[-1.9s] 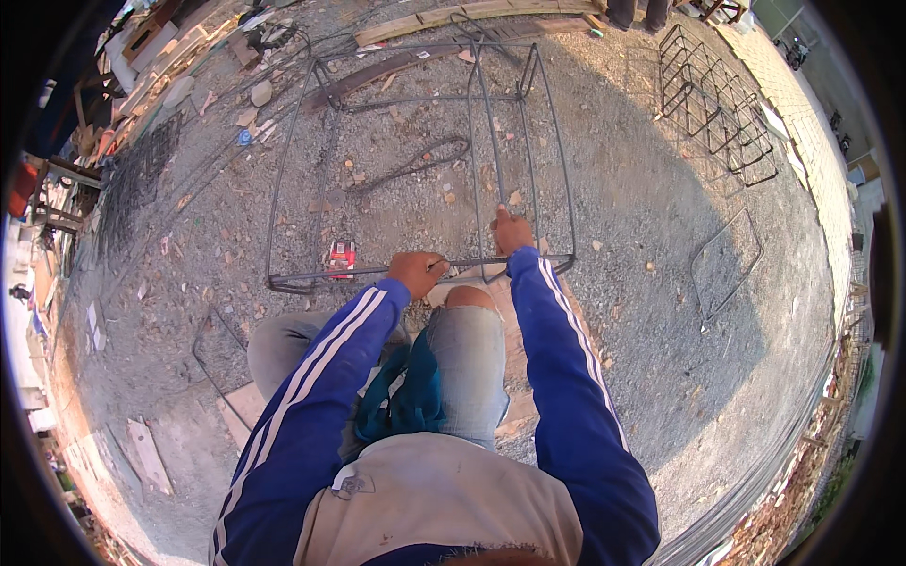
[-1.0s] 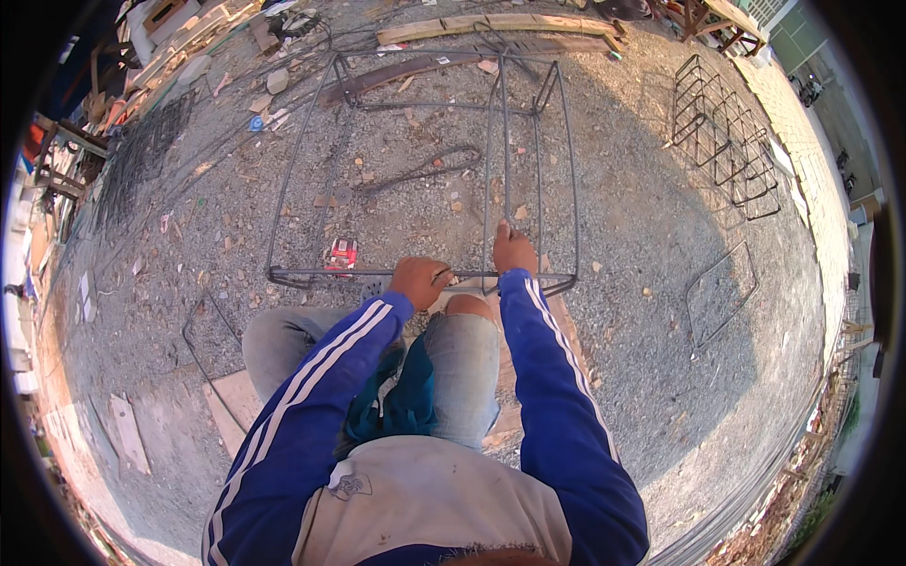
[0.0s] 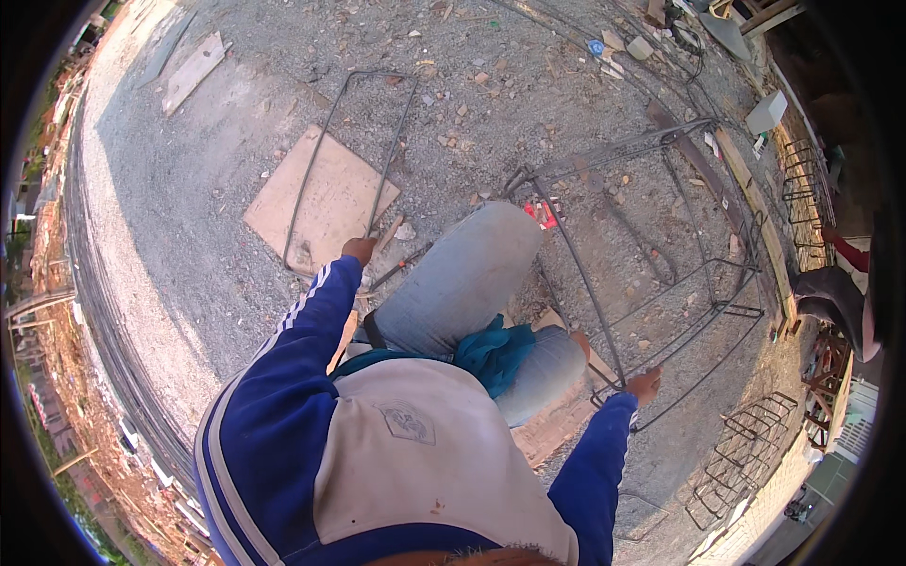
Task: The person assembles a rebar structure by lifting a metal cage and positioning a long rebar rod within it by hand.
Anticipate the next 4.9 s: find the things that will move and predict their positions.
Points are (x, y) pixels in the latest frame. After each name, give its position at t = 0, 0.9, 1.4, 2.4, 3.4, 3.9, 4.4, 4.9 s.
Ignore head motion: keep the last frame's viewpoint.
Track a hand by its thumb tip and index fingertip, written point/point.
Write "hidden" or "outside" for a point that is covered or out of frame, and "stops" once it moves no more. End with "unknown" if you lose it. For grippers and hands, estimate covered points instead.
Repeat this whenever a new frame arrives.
rectangular rebar loop: (351, 173) (360, 173) (378, 182) (361, 174) (383, 165) (379, 158) (347, 154) (419, 33)
rectangular rebar loop: (672, 333) (682, 314) (682, 325) stops
left hand: (367, 242)/(366, 239) (380, 228)/(363, 226) (385, 209)/(385, 214) (426, 231)/(408, 235) (441, 206)/(428, 205) (428, 210)/(421, 210) (333, 151)/(340, 150) (277, 114)/(303, 98)
right hand: (660, 363)/(651, 369) (628, 367)/(644, 393) (629, 362)/(645, 389) (637, 368)/(652, 393) (628, 367)/(645, 390) (630, 365)/(647, 389) (625, 371)/(644, 394) (654, 331)/(668, 337)

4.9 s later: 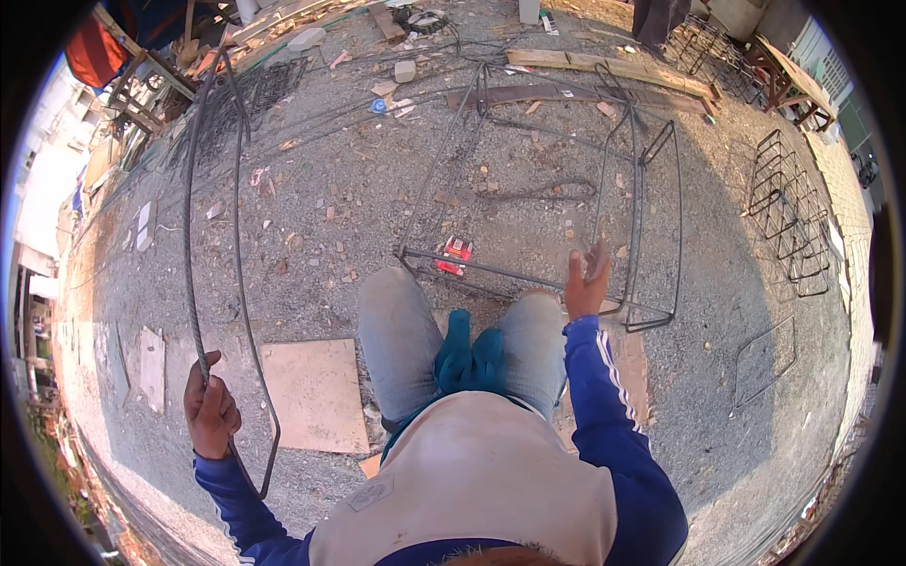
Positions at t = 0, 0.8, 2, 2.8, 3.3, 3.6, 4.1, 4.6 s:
rectangular rebar loop: (226, 269) (522, 288) (493, 166) (212, 32) outside outside outside outside
left hand: (205, 376)/(212, 356) (327, 342)/(323, 328) (111, 161)/(99, 198) (136, 74)/(126, 95) outside outside outside outside
right hand: (578, 252)/(598, 240) (675, 288)/(638, 255) (715, 283)/(656, 288) outside/(233, 32) outside outside outside outside

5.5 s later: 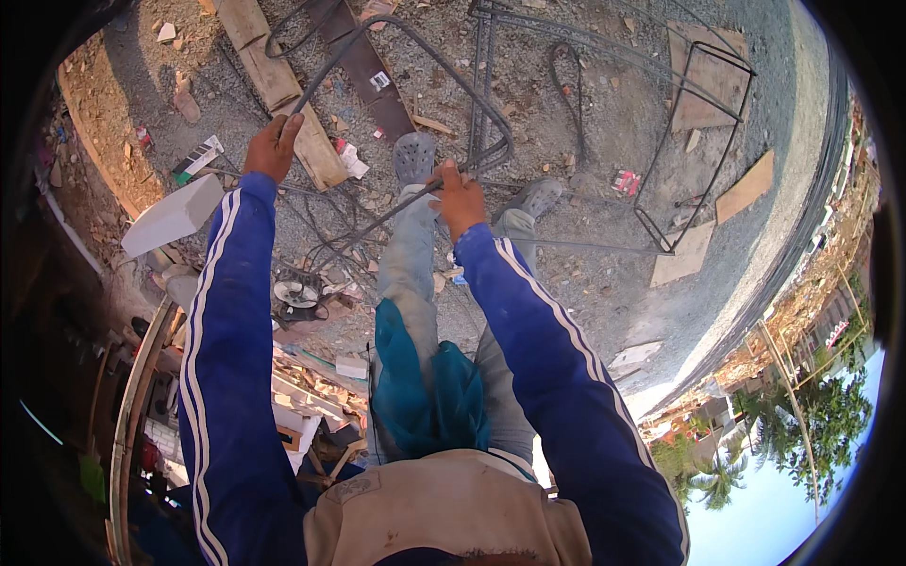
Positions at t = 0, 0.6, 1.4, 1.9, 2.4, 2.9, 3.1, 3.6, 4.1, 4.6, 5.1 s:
rectangular rebar loop: (368, 141) (394, 133) (356, 170) (357, 152) (392, 123) (411, 127) (445, 124) (532, 136) (625, 159) (647, 153) (664, 189)
left hand: (300, 115)/(292, 129) (325, 88)/(312, 96) (346, 174)/(353, 183) (363, 153)/(355, 154) (364, 95)/(340, 111) (411, 89)/(380, 101) (465, 86)/(435, 90) (600, 124)/(567, 113) (682, 155)/(664, 138) (708, 169)/(693, 150) (693, 188)/(683, 180)
right hand: (449, 162)/(436, 175) (446, 147)/(432, 166) (376, 156)/(365, 190) (445, 178)/(434, 182) (464, 116)/(467, 112) (495, 131)/(488, 150) (537, 130)/(526, 152) (608, 162)/(590, 176) (678, 190)/(660, 202) (668, 201)/(654, 205) (723, 201)/(721, 199)

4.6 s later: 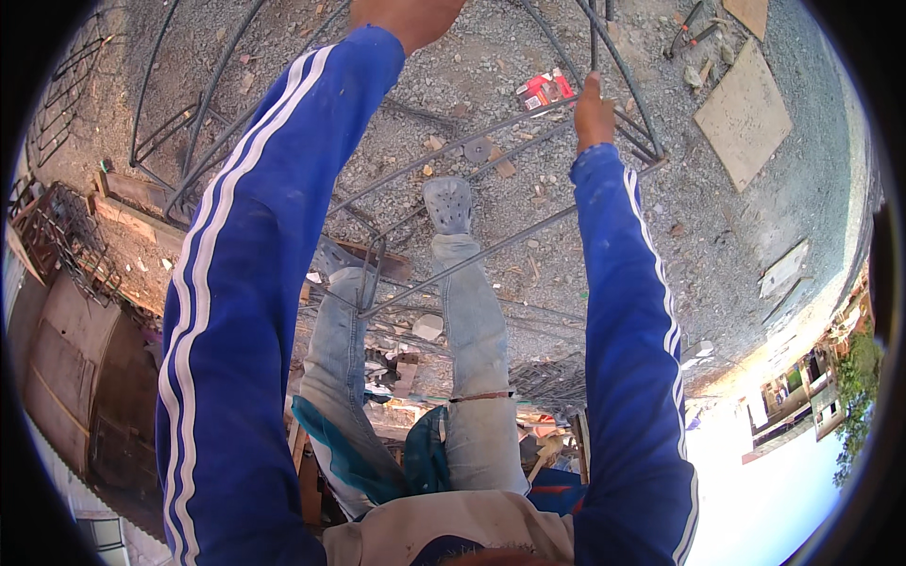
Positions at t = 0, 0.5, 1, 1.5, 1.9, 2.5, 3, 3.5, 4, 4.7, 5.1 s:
rectangular rebar loop: (411, 78) (458, 101) (416, 102) (439, 93) (439, 90) (435, 105) (444, 118) (461, 123) (492, 116) (561, 68) (561, 53)
left hand: outside (489, 40)/(466, 50) (475, 9)/(434, 30) outside (542, 15)/outside outside outside outside outside outside outside
right hand: (578, 69)/(587, 88) outside outside outside outside/(595, 10) outside (591, 18)/(591, 39) (592, 18)/(588, 41) (594, 13)/(589, 37) (563, 30)/(582, 51) (548, 1)/(566, 19)

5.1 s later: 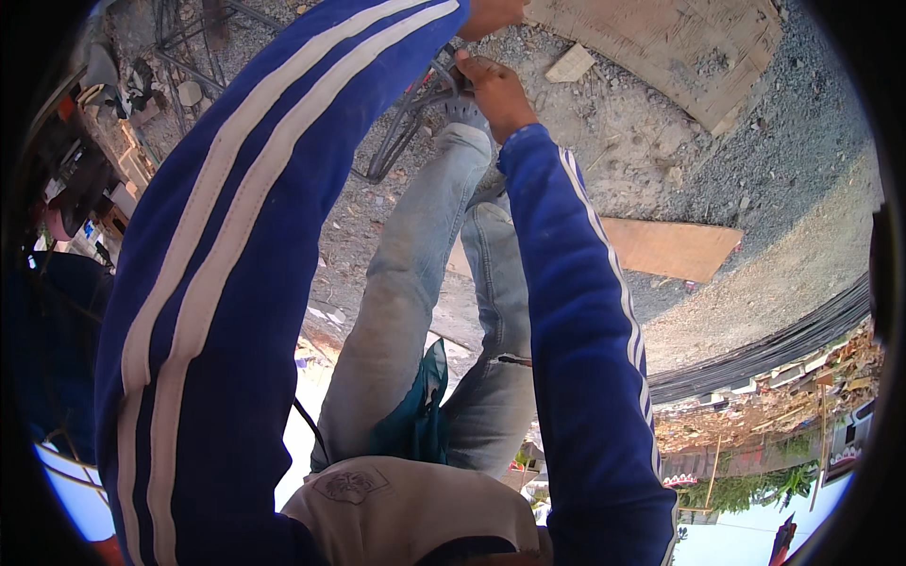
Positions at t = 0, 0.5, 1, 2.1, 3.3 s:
rectangular rebar cage: (304, 57) (304, 57) (304, 57) (304, 57) outside
rectangular rebar loop: (439, 78) (509, 18) (409, 49) outside outside
left hand: (500, 20)/(525, 14) outside outside outside (273, 111)/(310, 111)
right hand: (463, 56)/(455, 74) (460, 55)/(456, 52) (468, 51)/(476, 69) outside unknown

